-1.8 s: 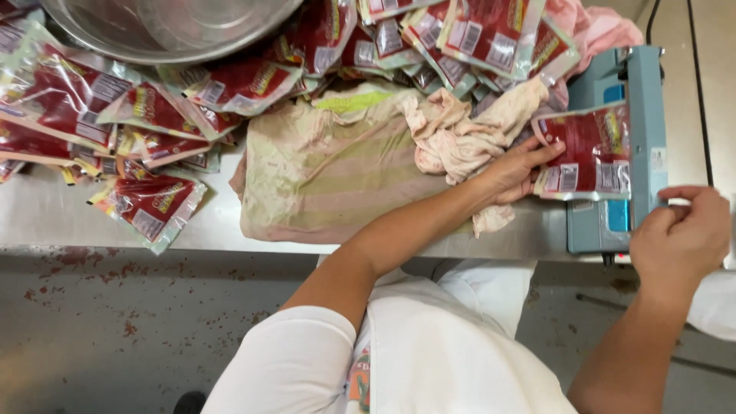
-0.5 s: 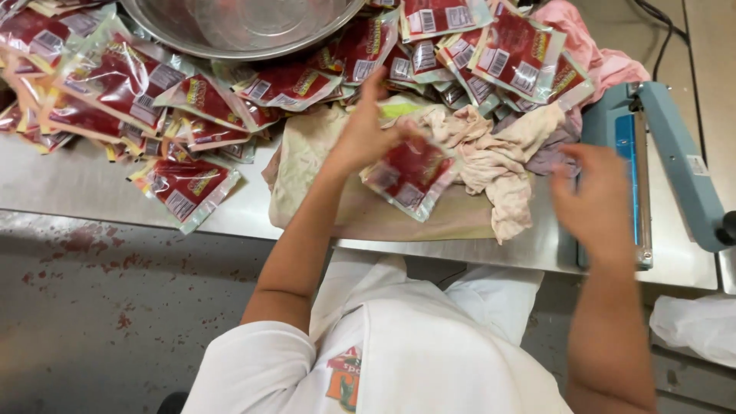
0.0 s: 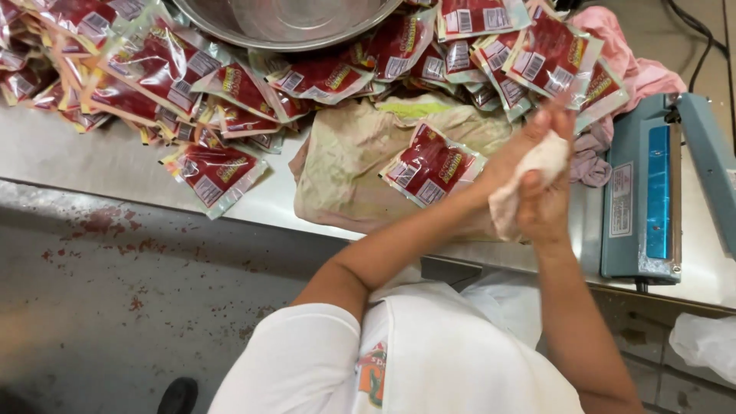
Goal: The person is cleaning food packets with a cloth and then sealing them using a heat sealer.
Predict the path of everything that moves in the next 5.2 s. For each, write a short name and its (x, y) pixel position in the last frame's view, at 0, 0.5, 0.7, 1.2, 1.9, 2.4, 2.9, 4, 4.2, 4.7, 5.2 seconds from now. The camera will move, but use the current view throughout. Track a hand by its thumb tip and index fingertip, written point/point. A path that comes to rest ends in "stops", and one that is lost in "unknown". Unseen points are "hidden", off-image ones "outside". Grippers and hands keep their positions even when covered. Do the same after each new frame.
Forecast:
red food packet: (432, 168) (432, 168) (432, 168) (432, 168) (435, 167) (432, 169) (474, 157) (470, 179) (458, 174) (468, 177) (453, 185)
cream wiping rag: (529, 175) (560, 152) (567, 150) (588, 160) (602, 165) (506, 185) (583, 167) (459, 189) (492, 216) (468, 172) (476, 156)
left hand: (561, 143)/(560, 96) (578, 180)/(587, 132) (484, 166)/(472, 104) (199, 82)/(163, 63) (390, 159)/(385, 165) (398, 174)/(390, 164) (493, 151)/(490, 128) (419, 164)/(420, 167) (416, 168)/(417, 170) stops
right hand: (520, 171)/(553, 114) (614, 128)/(589, 139) (602, 129)/(605, 120) (610, 131)/(632, 107) (641, 141)/(636, 131) (475, 189)/(495, 163) (576, 164)/(599, 141) (449, 208)/(432, 180) (480, 243)/(463, 223) (446, 192)/(428, 172) (467, 167)/(452, 146)

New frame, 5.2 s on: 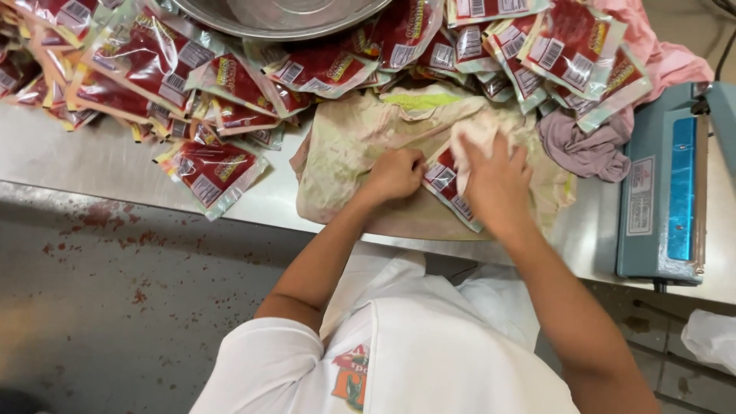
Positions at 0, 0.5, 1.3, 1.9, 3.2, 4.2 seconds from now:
red food packet: (463, 184) (474, 172) (467, 167) (472, 164) (467, 171) (466, 177)
cream wiping rag: (485, 149) (554, 179) (547, 215) (517, 229) (539, 218) (517, 192)
left hand: (423, 166)/(421, 170) (421, 162)/(423, 150) (475, 204)/(477, 207) (479, 205)/(474, 207) (469, 215)/(466, 216) (420, 171)/(415, 176)
right hand: (477, 164)/(461, 141) (548, 193)/(536, 160) (524, 214)/(538, 186) (490, 241)/(485, 215) (541, 199)/(519, 176) (515, 190)/(515, 166)

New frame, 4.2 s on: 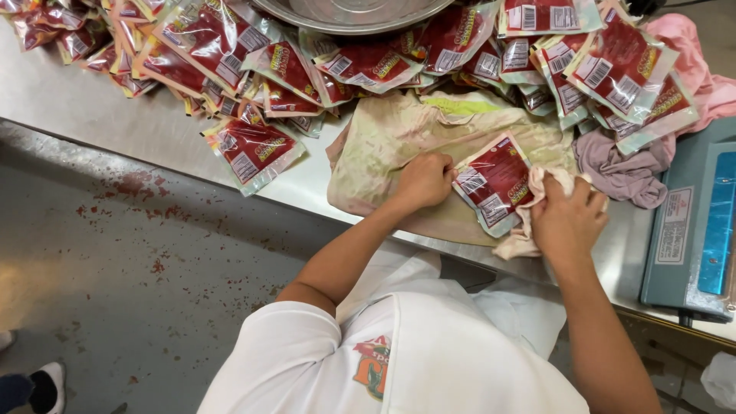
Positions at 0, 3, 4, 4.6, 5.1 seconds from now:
red food packet: (497, 184) (536, 28) stops
red food packet: hidden outside (524, 199) (542, 191) (538, 198)
cream wiping rag: (546, 207) (565, 204) (530, 276) stops
left hand: (452, 173)/(446, 178) outside (534, 164)/(535, 137) (534, 232)/(533, 192) (500, 203)/(505, 198)
right hand: (544, 205)/(547, 181) (583, 233)/(593, 213) (572, 191)/(574, 198) (577, 190)/(581, 198) (577, 198)/(578, 210)

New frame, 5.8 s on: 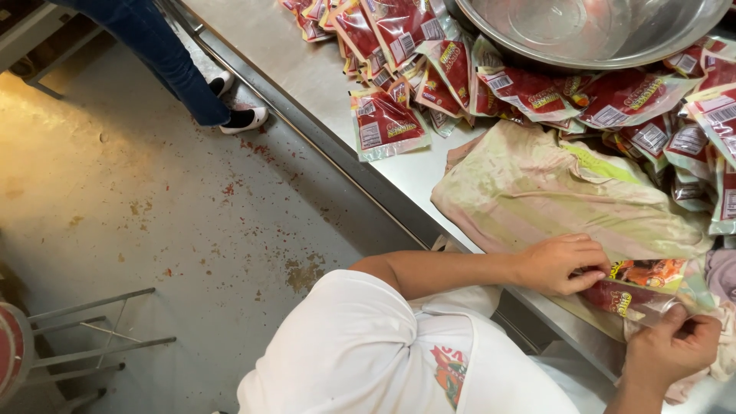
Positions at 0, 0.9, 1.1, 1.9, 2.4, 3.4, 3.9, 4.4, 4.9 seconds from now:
red food packet: (643, 289) (641, 289) (641, 288) (644, 290) (630, 291) (632, 291) (632, 293) (625, 290) (621, 294)
stack of empty printed pouches: hidden hidden hidden outside outside (390, 42) (339, 9) outside hidden
left hand: (599, 275)/(605, 274) (600, 275)/(604, 274) (599, 274)/(603, 273) (599, 278)/(602, 277) (442, 92)/(451, 69) (415, 114)/(425, 109) (380, 35)/(396, 31) outside (564, 210)/(575, 188)
right hand: (683, 311)/(679, 322) (683, 311)/(679, 324) (682, 309)/(679, 322) (681, 310)/(677, 318) (676, 310)/(670, 319) (676, 312)/(673, 315) (677, 309)/(671, 312) (669, 310)/(664, 313) (671, 314)/(663, 322)

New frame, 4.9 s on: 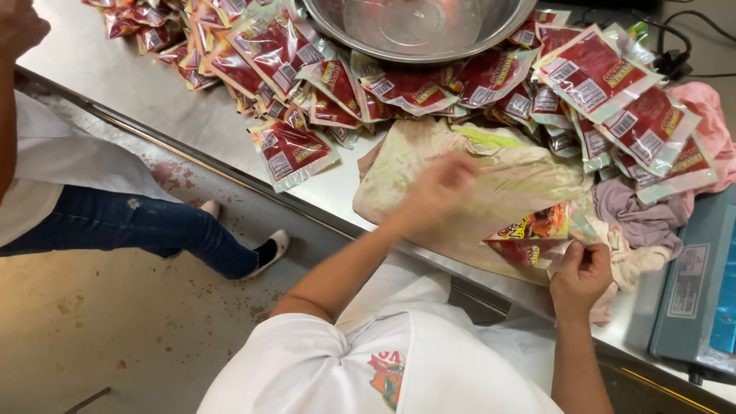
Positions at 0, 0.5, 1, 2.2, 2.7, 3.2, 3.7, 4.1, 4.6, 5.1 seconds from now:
red food packet: (538, 238) (546, 217) (541, 219) (586, 207) (669, 350) (715, 255) (715, 258) (711, 257) (722, 251) (707, 252)
blue heat sealer with lever arm: (701, 285) (701, 285) (701, 285) (701, 285) (701, 285) (701, 285) (701, 285) (701, 285) outside outside
left hand: (457, 181)/(461, 159) (514, 191)/(513, 191) (500, 189)/(494, 193) (526, 206)/(532, 191) (631, 321)/(641, 322) (684, 233)/(679, 233) (724, 251)/(691, 242) (735, 253)/(659, 229) (735, 250)/(659, 227) (701, 238)/(680, 237)
right hand: (579, 242)/(576, 251) (592, 231)/(589, 234) (576, 233)/(576, 244) (622, 216)/(623, 222) outside/(734, 379) outside outside outside unknown

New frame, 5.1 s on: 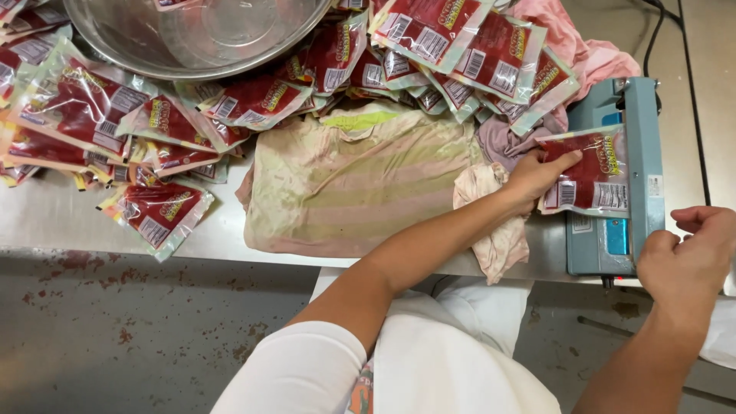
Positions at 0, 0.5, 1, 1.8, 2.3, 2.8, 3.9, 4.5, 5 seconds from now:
red food packet: (584, 171) (584, 175) (583, 173) (581, 174) (581, 174) (472, 179) (391, 205) (397, 206) (400, 197)
cream wiping rag: (491, 219) (491, 219) (491, 219) (491, 219) (491, 219) (491, 219) (532, 194) (478, 174) (415, 167)
blue heat sealer with lever arm: (623, 179) (622, 184) (619, 182) (622, 184) (620, 184) (614, 200) (583, 218) stops
left hand: (578, 157)/(567, 158) (569, 155)/(568, 157) (574, 156)/(569, 155) (572, 159)/(564, 155) (574, 162)/(563, 150) (459, 163)/(466, 138) (514, 223)/(546, 146) (385, 191)/(379, 179) (359, 200)/(360, 204)
right hand: (672, 239)/(686, 220) (672, 241)/(682, 225) (675, 240)/(682, 223) (679, 241)/(684, 221) (678, 239)/(674, 225) (644, 210)/(650, 191) (548, 178)/(559, 158) (461, 166)/(469, 140) (407, 168)/(396, 149)

